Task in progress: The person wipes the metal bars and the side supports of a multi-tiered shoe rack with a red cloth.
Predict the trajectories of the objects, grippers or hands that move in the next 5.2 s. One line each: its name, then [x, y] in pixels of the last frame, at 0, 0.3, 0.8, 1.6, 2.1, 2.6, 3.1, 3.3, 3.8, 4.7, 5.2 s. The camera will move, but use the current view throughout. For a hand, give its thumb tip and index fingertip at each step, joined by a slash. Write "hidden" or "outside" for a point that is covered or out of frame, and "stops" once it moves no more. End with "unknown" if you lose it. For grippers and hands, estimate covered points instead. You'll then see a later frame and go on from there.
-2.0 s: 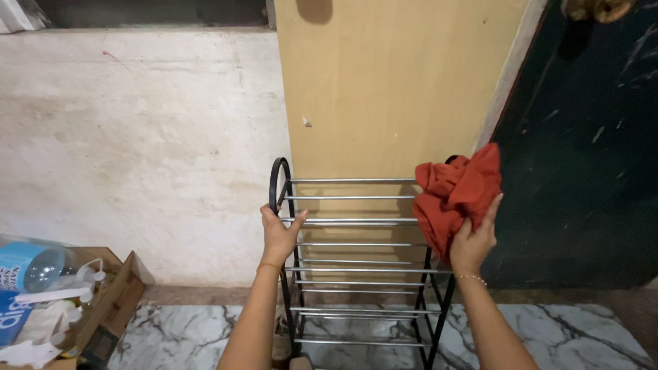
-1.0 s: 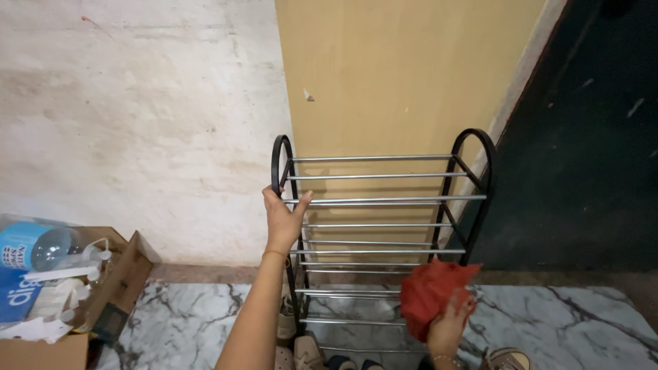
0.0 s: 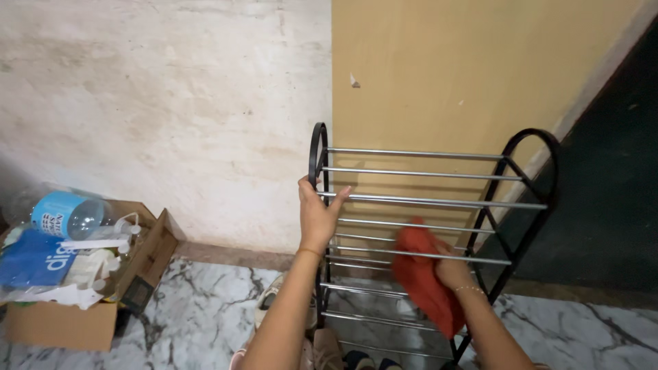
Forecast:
red cloth: [424, 277] [393, 276] [367, 287] [427, 332] [347, 315] [445, 242] [452, 202] [463, 210] [542, 229] [483, 297] [543, 164]
left hand: [350, 189]/[316, 180] [348, 188]/[314, 179] [349, 188]/[316, 180] [347, 191]/[320, 187] [343, 190]/[317, 184] [348, 195]/[323, 189] [367, 208]/[351, 186] [364, 196]/[351, 193] [376, 205]/[344, 191] [375, 193]/[364, 196] [381, 194]/[375, 200]
right hand: [439, 258]/[428, 243] [386, 257]/[378, 247] [354, 308]/[358, 281] [426, 357]/[425, 323] [327, 337]/[324, 316] [483, 266]/[476, 240] [438, 223]/[445, 185] [464, 237]/[453, 204] [589, 262]/[596, 215] [493, 305]/[506, 290] [563, 164]/[587, 134]

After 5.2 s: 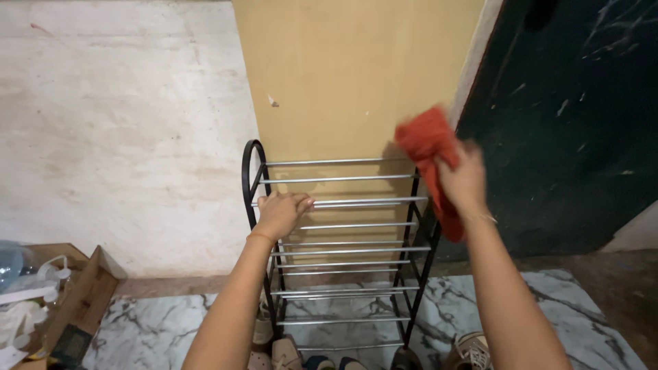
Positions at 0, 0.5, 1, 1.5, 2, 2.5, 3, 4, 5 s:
red cloth: [432, 159] [428, 220] [413, 313] [422, 275] [340, 252] [344, 254] [393, 203] [391, 195] [334, 156]
right hand: [445, 158]/[456, 132] [430, 245]/[446, 223] [413, 307]/[424, 291] [417, 284]/[432, 267] [328, 260]/[319, 236] [340, 280]/[327, 249] [427, 231]/[404, 195] [402, 217]/[387, 189] [344, 144]/[340, 149]

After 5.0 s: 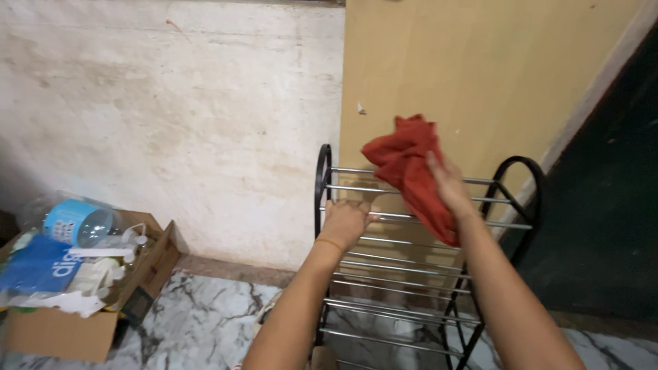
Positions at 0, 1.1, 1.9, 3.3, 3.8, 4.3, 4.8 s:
red cloth: [411, 170] [514, 201] [505, 264] [432, 315] [374, 302] [428, 304] [440, 232]
left hand: [377, 216]/[367, 212] [354, 216]/[309, 171] [354, 211]/[309, 175] [358, 209]/[314, 174] [357, 206]/[313, 181] [353, 206]/[308, 180] [364, 222]/[358, 191]
right hand: [425, 159]/[418, 163] [527, 203]/[548, 170] [505, 283]/[525, 270] [438, 339]/[420, 307] [344, 305]/[337, 285] [427, 307]/[428, 302] [424, 226]/[434, 196]

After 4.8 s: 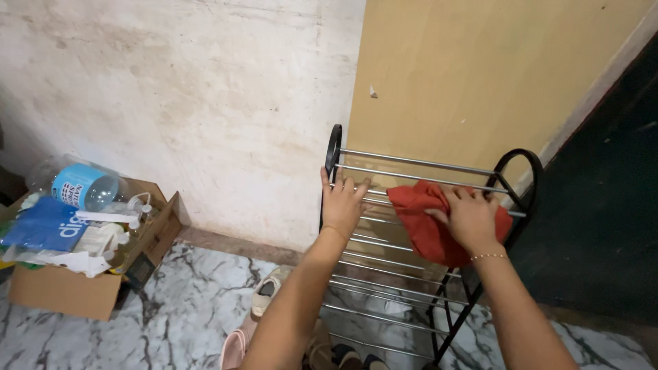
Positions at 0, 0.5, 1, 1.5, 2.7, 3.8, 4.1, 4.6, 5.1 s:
red cloth: [444, 220] [402, 214] [391, 204] [474, 218] [473, 207] [527, 182] [460, 231] [414, 218] [410, 253]
left hand: [371, 206]/[367, 177] [366, 194]/[361, 199] [358, 193]/[359, 199] [384, 194]/[368, 193] [385, 195]/[367, 197] [379, 194]/[363, 194] [376, 193]/[359, 193] [355, 198]/[363, 187] [376, 197]/[358, 197]
right hand: [429, 213]/[441, 185] [420, 164]/[412, 159] [366, 182]/[372, 171] [445, 188]/[455, 172] [462, 213]/[463, 187] [562, 165]/[553, 127] [443, 216]/[456, 190] [395, 208]/[395, 193] [395, 266]/[397, 241]

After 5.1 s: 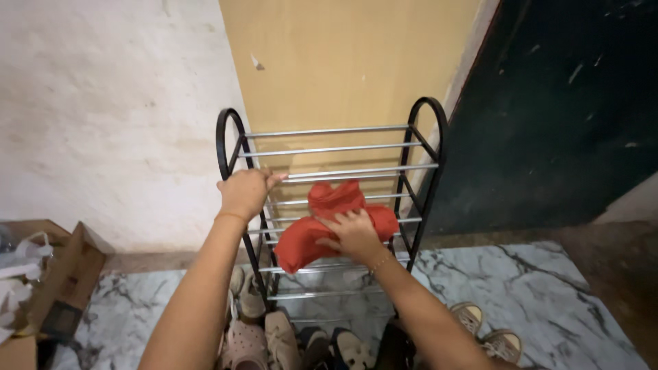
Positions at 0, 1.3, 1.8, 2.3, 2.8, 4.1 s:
red cloth: [333, 225] [399, 270] [377, 267] [401, 258] [290, 281] [315, 278]
left hand: [284, 177]/[268, 180] [477, 337]/[480, 322] [274, 217]/[332, 209] [361, 207]/[350, 212] [280, 123]/[247, 86] [342, 185]/[310, 162]
right hand: [321, 243]/[318, 216] [409, 251]/[391, 237] [455, 189]/[438, 174] [458, 216]/[474, 150] [381, 296]/[380, 276] [368, 277]/[378, 201]

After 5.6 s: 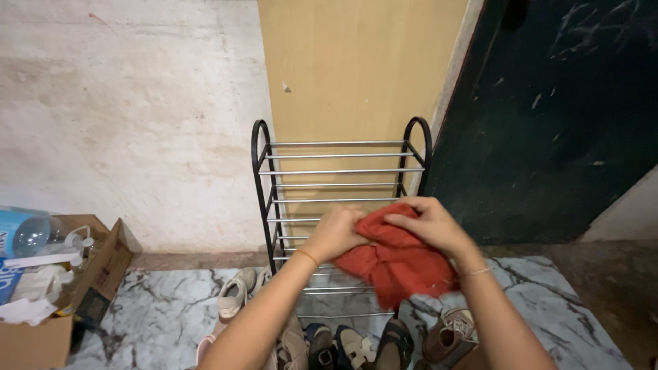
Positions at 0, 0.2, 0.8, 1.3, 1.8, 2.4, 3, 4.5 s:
red cloth: [398, 257] [393, 249] [425, 154] [326, 175] [383, 174] [408, 150] [416, 198] [340, 223]
left hand: [372, 242]/[372, 213] [366, 225]/[368, 203] [269, 155]/[234, 148] [280, 166]/[265, 163] [278, 168]/[262, 164] [292, 171]/[261, 166] stops
right hand: [391, 219]/[386, 214] [410, 233]/[398, 217] [427, 183]/[425, 139] [312, 181]/[298, 163] [379, 199]/[373, 167] [412, 170]/[423, 136] [423, 218]/[432, 193] [327, 237]/[322, 219]

